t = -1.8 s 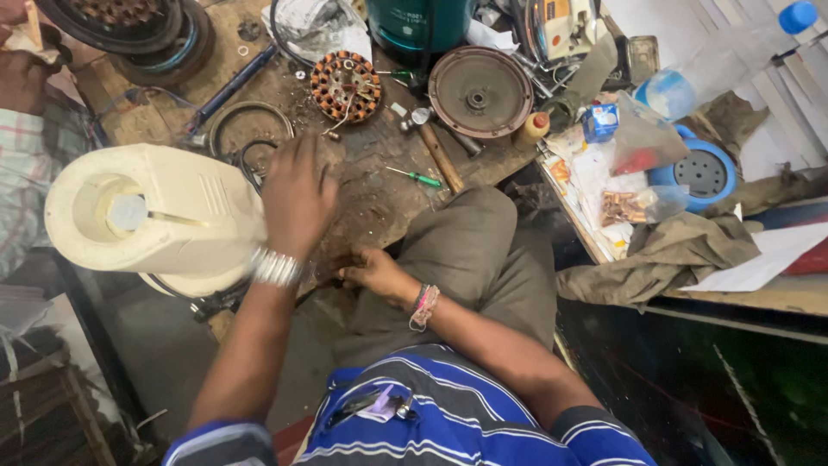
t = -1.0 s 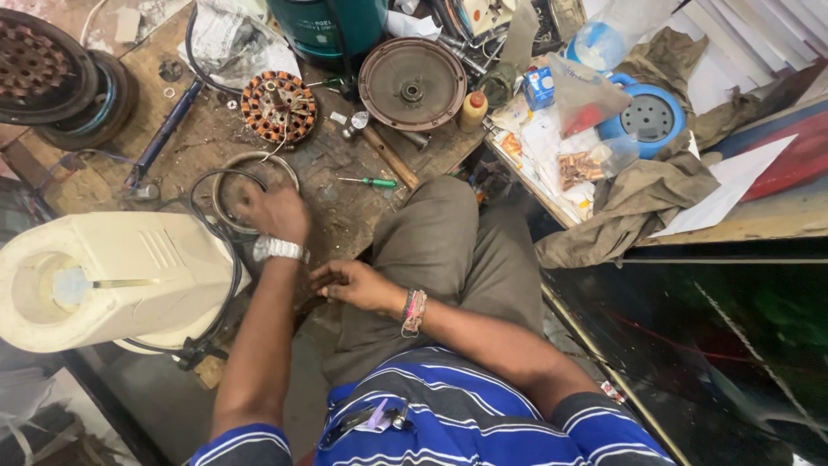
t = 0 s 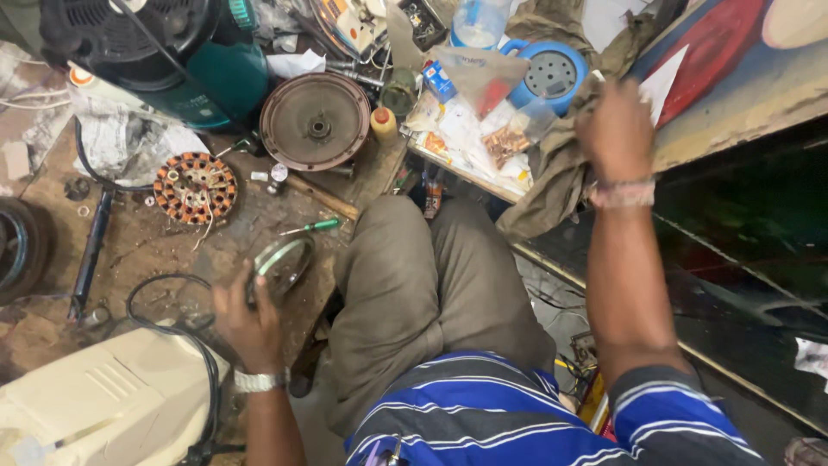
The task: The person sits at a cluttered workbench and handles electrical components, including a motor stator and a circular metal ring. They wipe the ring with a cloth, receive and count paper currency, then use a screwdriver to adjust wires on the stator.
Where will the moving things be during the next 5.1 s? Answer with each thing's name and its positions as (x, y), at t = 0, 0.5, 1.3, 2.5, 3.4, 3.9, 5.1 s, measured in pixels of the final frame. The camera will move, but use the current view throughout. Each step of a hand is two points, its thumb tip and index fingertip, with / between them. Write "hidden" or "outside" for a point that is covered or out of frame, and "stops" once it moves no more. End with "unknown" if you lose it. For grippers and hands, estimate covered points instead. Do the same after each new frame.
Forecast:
metal ring: (281, 268) (277, 255) (269, 241) (252, 275) (175, 316) (90, 322) (209, 330)
tan wiping cloth: (621, 49) outside (484, 149) (318, 297) (360, 120) (320, 340) (425, 329)
left hand: (262, 277)/(248, 262) (275, 281)/(260, 268) (276, 247)/(261, 224) (275, 285)/(246, 275) (150, 311)/(164, 236) (27, 384)/(16, 308) (225, 313)/(190, 312)
right hand: (587, 112)/(601, 86) outside (477, 189)/(503, 138) (325, 245)/(312, 230) (333, 158)/(312, 133) (331, 285)/(282, 259) (284, 262)/(280, 249)

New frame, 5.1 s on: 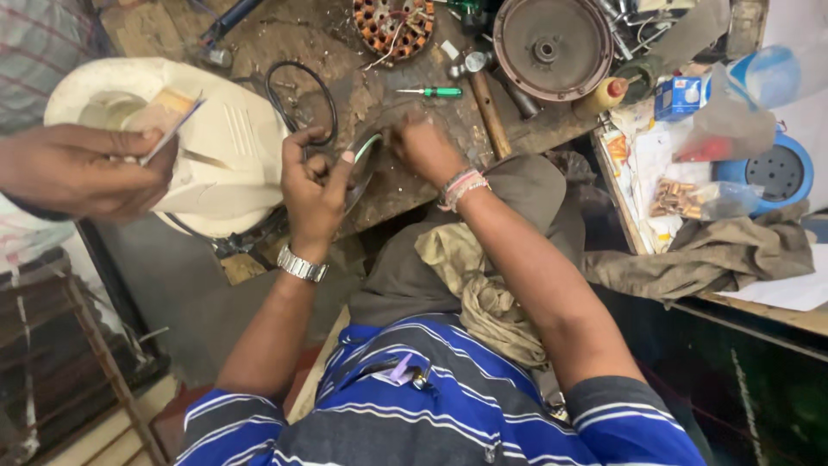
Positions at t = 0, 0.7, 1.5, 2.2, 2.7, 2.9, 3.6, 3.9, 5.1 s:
metal ring: (361, 164) (394, 142) (400, 135) stops
banknotes: (166, 120) (166, 120) (253, 161) (440, 150) (455, 163) (454, 151) (444, 156) (419, 147) (457, 175)
left hand: (347, 154)/(320, 129) (374, 120)/(361, 104) (396, 166)/(381, 147) (424, 163)/(427, 123) (433, 174)/(442, 157) (426, 145)/(423, 139) (419, 142)/(417, 132) (383, 118)/(386, 117) (452, 181)/(439, 140)
right hand: (396, 145)/(401, 131) (422, 148)/(418, 126) (250, 142)/(251, 111) (439, 148)/(448, 122) (450, 138)/(445, 133) (447, 147)/(446, 116) (443, 148)/(446, 111) (428, 171)/(432, 120) (444, 164)/(438, 153)

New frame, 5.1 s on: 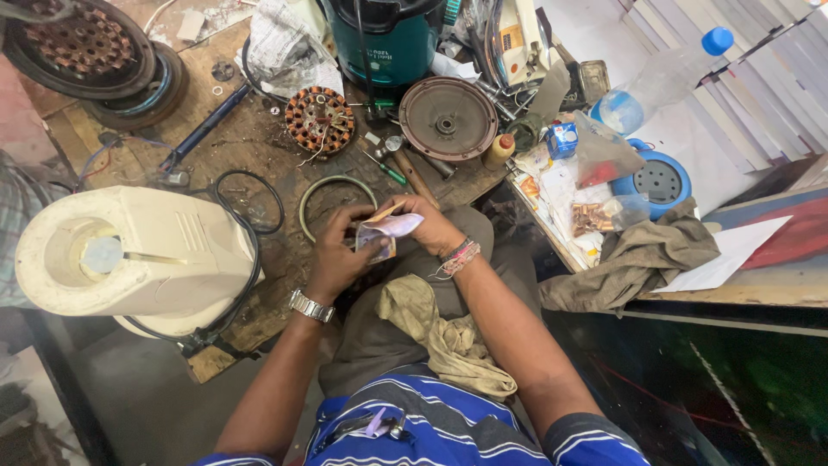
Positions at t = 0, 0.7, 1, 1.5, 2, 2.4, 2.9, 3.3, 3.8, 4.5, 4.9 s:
banknotes: (386, 232) (371, 233) (365, 219) (367, 220) (368, 228) (333, 276) (333, 295) (331, 296) (333, 294) (333, 291) (327, 288)
left hand: (387, 240)/(369, 209) (358, 226)/(356, 223) (349, 223)/(352, 226) (359, 224)/(354, 223) (357, 228)/(353, 226) (322, 264)/(327, 256) (321, 292)/(325, 281) (317, 291)/(325, 282) (320, 290)/(326, 281) (319, 289)/(326, 277) (311, 293)/(316, 280)
right hand: (382, 229)/(375, 221) (379, 227)/(367, 213) (379, 225)/(373, 219) (379, 224)/(375, 219) (379, 225)/(367, 210) (382, 212)/(374, 204) (381, 215)/(375, 209) (380, 217)/(373, 211) (381, 218)/(374, 212) (681, 264)/(690, 246) outside

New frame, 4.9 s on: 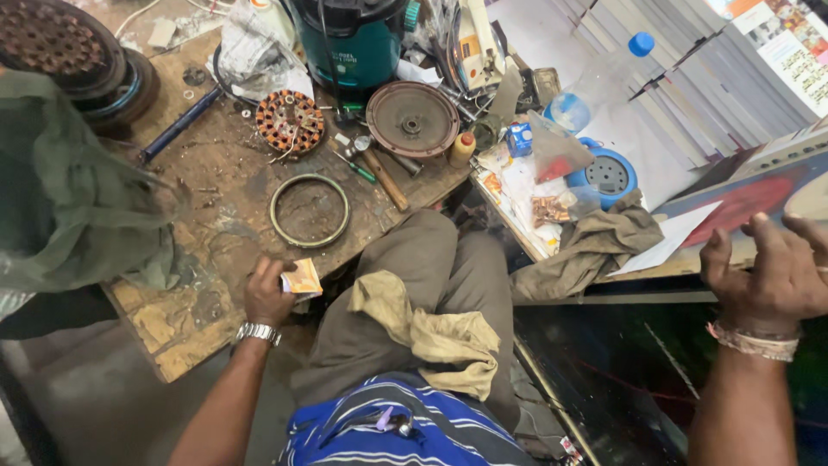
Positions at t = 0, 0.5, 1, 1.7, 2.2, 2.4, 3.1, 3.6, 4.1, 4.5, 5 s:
tan wiping cloth: (433, 334) (433, 334) (433, 334) (491, 330) (460, 363) stops
banknotes: (301, 278) (292, 279) (288, 290) (272, 272) (281, 264) (277, 283) (369, 298) (378, 272) stops
dark green cloth bag: (75, 194) (75, 194) (75, 194) (75, 194) (75, 194) (75, 194) (75, 194) (90, 245) (89, 251) (75, 241) (101, 232)
left hand: (286, 284)/(291, 270) (279, 285)/(281, 271) (280, 295)/(278, 282) (261, 263)/(256, 255) (270, 258)/(260, 248) (262, 286)/(254, 274) (303, 283)/(293, 253) (123, 264)/(95, 240) (99, 263)/(72, 244) (47, 247)/(32, 229) (42, 256)/(28, 240)

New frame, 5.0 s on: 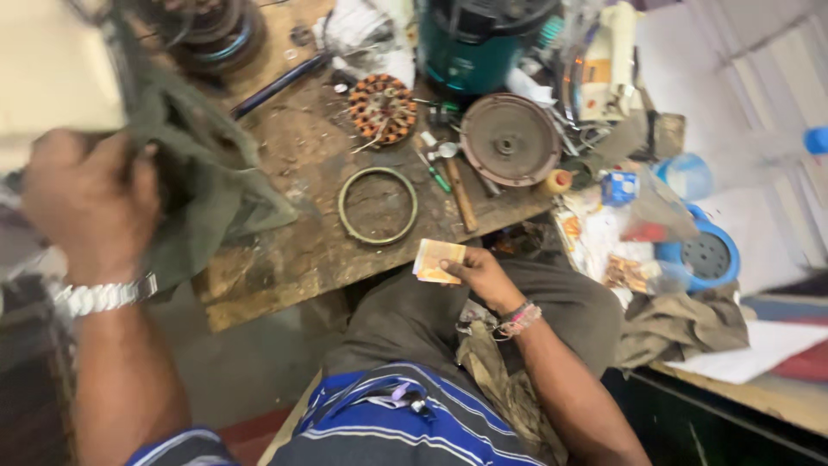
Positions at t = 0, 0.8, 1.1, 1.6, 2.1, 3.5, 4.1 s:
dark green cloth bag: (201, 175) (219, 173) (231, 199) (232, 231) (227, 213) (211, 225) (214, 223)
cream mixer grinder base: (54, 71) (129, 120) (133, 103) (144, 77) (143, 84) (160, 145) (162, 142)
left hand: (139, 172)/(130, 154) (231, 203)/(207, 185) (204, 201)/(192, 195) (201, 215)/(187, 164) (169, 187)/(170, 178) (118, 178)/(121, 172) (114, 162)/(119, 156)

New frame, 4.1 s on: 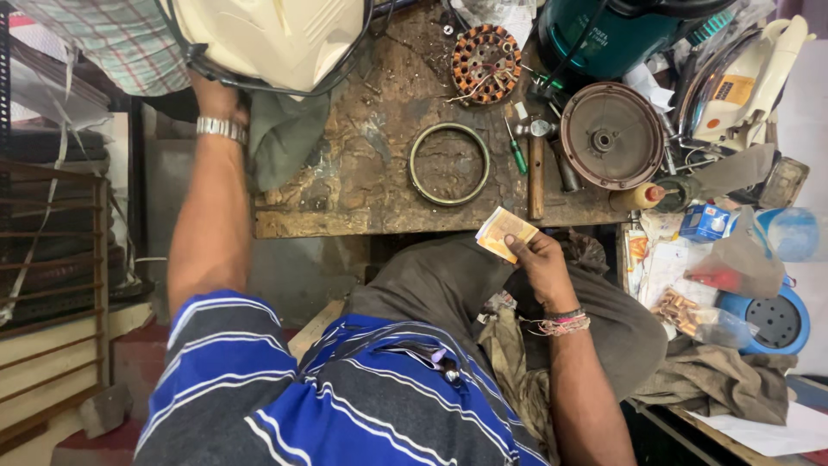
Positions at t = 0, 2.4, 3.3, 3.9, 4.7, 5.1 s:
dark green cloth bag: (287, 136) (221, 114) (187, 106) (197, 88) (304, 10) (281, 57)
cream mixer grinder base: (265, 39) (229, 11) stops
left hand: (218, 45)/(223, 39) (123, 146)/(87, 134) (149, 164)/(122, 152) (157, 157)/(133, 143) (262, 61)/(238, 27) (335, 101)/(334, 74)

